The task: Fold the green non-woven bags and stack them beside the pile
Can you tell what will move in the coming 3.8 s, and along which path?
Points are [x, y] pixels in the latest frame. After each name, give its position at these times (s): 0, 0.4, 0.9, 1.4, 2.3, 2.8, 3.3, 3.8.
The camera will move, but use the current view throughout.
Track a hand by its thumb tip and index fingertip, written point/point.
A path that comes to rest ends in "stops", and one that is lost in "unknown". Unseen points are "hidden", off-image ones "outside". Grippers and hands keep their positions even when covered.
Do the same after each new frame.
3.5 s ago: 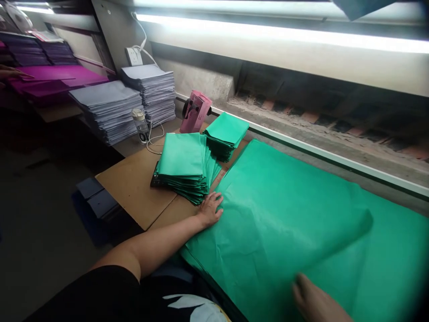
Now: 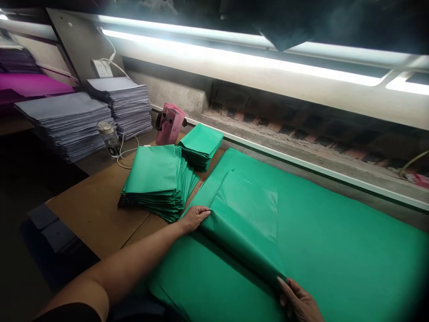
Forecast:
green non-woven bag: [245, 224] [244, 228] [248, 222] [242, 223] [236, 257] [245, 238] stops
left hand: [213, 213]/[214, 215] [208, 222]/[208, 202] [221, 248]/[226, 225] [200, 240]/[219, 227] [200, 255]/[209, 248] [220, 218]/[205, 218] [230, 215]/[237, 200] [232, 214]/[236, 203]
right hand: [277, 283]/[282, 293] [277, 272]/[278, 286] [268, 262]/[274, 256] [260, 260]/[269, 247] [284, 318]/[274, 294] [275, 265]/[286, 284] [273, 266]/[276, 280] [233, 215]/[236, 206]

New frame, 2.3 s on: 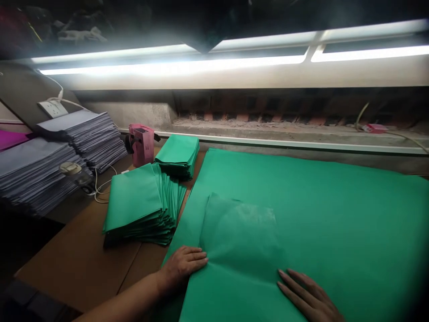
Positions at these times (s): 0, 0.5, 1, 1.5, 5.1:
green non-woven bag: [238, 259] [241, 236] [242, 239] [241, 237] [134, 195]
left hand: [201, 272]/[209, 260] [212, 224]/[198, 229] [222, 217]/[224, 200] [224, 215]/[226, 202] [136, 201]/[125, 189]
right hand: [298, 306]/[282, 285] [277, 253]/[291, 269] [276, 254]/[282, 268] [226, 216]/[228, 205] unknown

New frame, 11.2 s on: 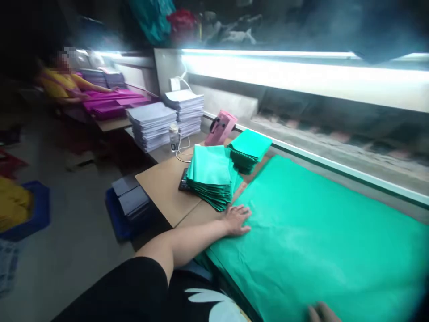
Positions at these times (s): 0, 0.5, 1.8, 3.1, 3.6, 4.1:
green non-woven bag: [302, 250] [290, 236] [275, 231] [273, 233] [320, 242] [298, 236]
left hand: [253, 231]/[254, 215] [252, 220]/[250, 219] [239, 213]/[238, 218] [241, 211]/[248, 204] [252, 238]/[259, 239] [262, 218]/[256, 226]
right hand: [303, 289]/[306, 297] [231, 241]/[232, 245] [297, 229]/[300, 215] outside/[290, 303] [392, 242]/[372, 240] [342, 308]/outside

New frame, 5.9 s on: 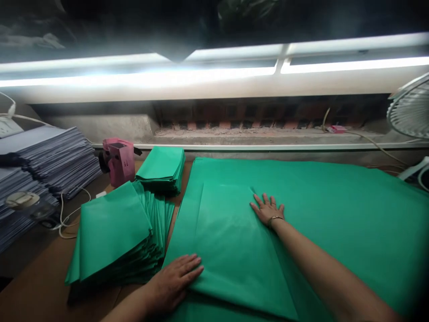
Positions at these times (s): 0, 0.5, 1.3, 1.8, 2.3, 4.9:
left hand: [184, 290]/[204, 268] [199, 256]/[205, 246] [204, 250]/[192, 261] [211, 235]/[211, 218] [220, 235]/[218, 216] unknown
right hand: [251, 204]/[256, 196] [278, 242]/[267, 226] [281, 272]/[296, 292] [282, 271]/[293, 293] [280, 268]/[291, 292] unknown

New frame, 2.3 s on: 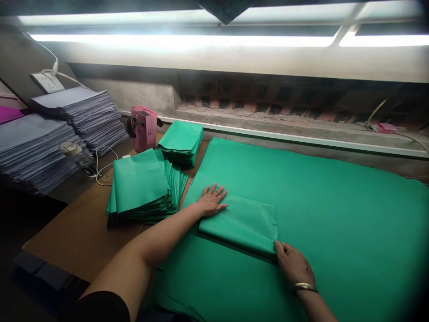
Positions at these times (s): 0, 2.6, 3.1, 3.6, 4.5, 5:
green non-woven bag: [239, 223] hidden hidden [141, 174] stops
green non-woven bag: hidden [273, 211] [273, 211] [313, 210] [274, 244] [267, 227]

